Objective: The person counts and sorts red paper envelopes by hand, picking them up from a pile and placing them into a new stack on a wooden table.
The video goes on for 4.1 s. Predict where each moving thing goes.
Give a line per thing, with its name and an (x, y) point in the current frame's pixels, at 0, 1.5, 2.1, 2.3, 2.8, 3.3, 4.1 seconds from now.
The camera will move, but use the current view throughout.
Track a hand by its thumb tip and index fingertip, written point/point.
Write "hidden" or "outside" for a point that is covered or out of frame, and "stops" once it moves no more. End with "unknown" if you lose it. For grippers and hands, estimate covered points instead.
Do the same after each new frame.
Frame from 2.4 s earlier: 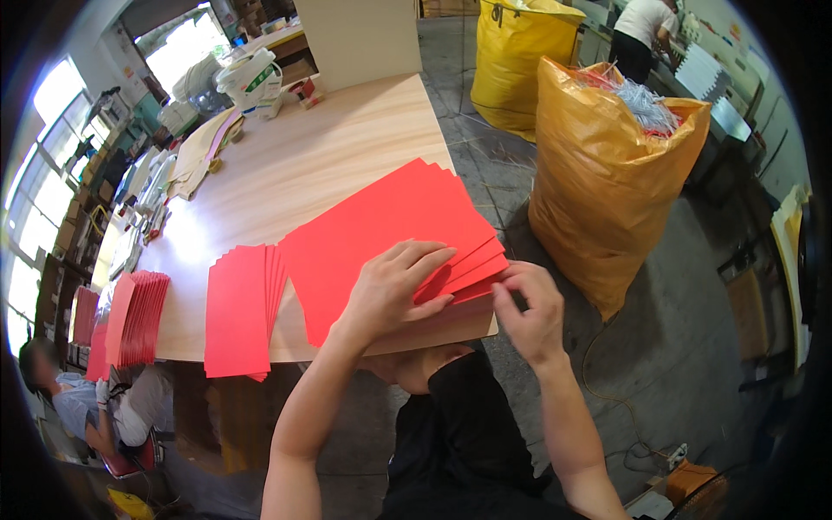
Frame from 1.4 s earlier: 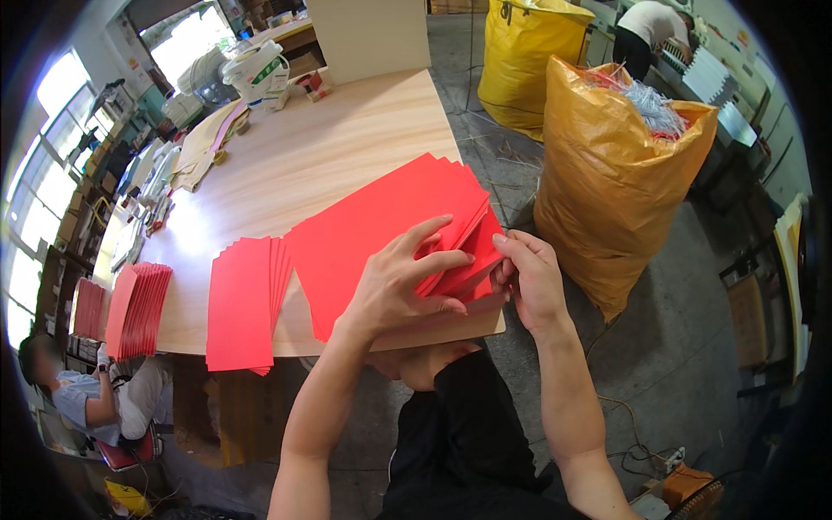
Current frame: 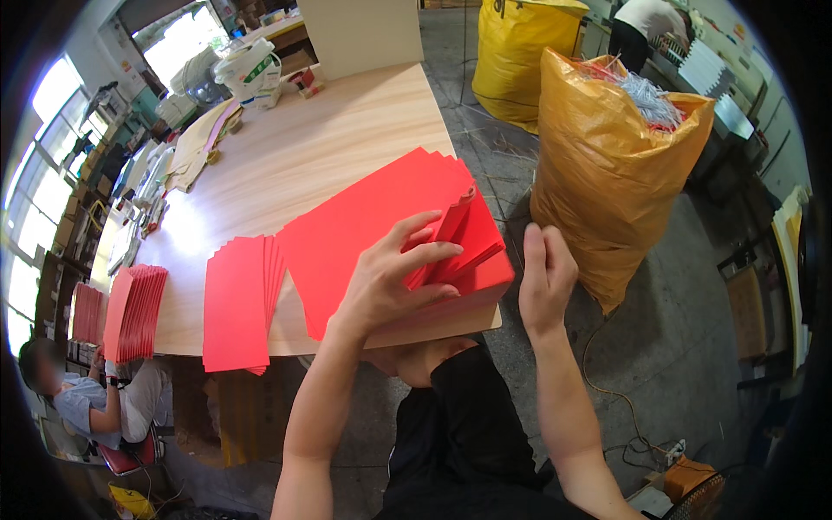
left hand: (451, 293)/(456, 250) (437, 265)/(459, 224) (458, 300)/(458, 246) (454, 300)/(457, 244) (441, 274)/(462, 239) (453, 296)/(465, 247) (446, 291)/(476, 244)
right hand: (530, 227)/(528, 256) (487, 237)/(495, 264) (493, 231)/(493, 263) (493, 231)/(494, 263) (491, 235)/(494, 269) (488, 234)/(502, 263) (457, 318)/(450, 282)

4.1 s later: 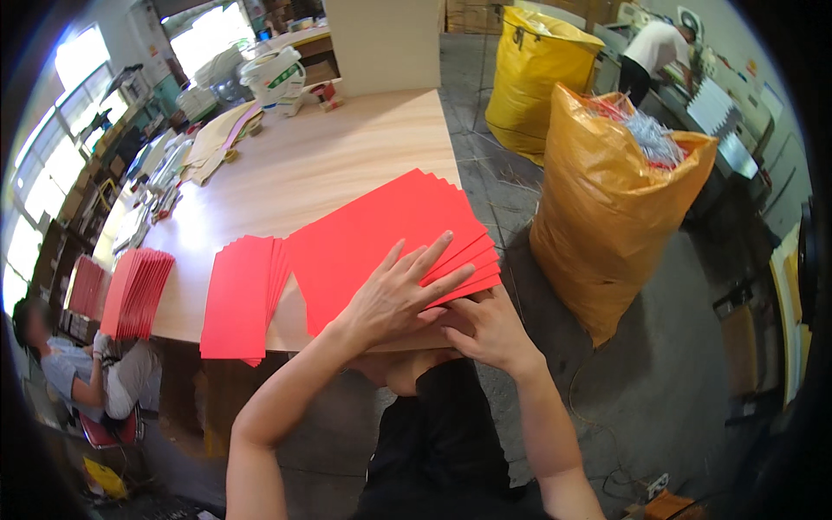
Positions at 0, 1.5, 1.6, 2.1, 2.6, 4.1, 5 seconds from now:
fanned batch of red paper envelopes: (383, 239) (250, 285) (219, 289) (239, 297) (239, 294) stops
left hand: (438, 304)/(469, 263) (250, 360)/(252, 343) (225, 354)/(228, 340) (236, 342)/(243, 334) (237, 340)/(244, 335) (229, 311)/(243, 320) (416, 279)/(418, 271)
right hand: (446, 330)/(443, 296) (441, 315)/(449, 281) (440, 315)/(447, 281) (444, 317)/(449, 282) (440, 317)/(448, 282) (476, 310)/(473, 282) (480, 258)/(492, 286)

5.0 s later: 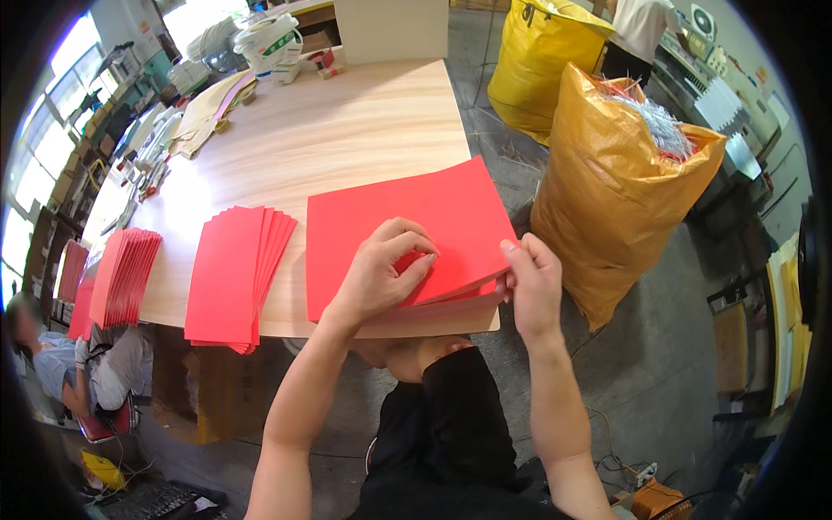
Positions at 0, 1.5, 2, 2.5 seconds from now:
left hand: (427, 259)/(429, 251) (443, 294)/(449, 247) (445, 292)/(443, 241) (451, 295)/(467, 240)
right hand: (500, 240)/(511, 270) (497, 224)/(493, 253) (515, 231)/(508, 263) (460, 309)/(450, 277)

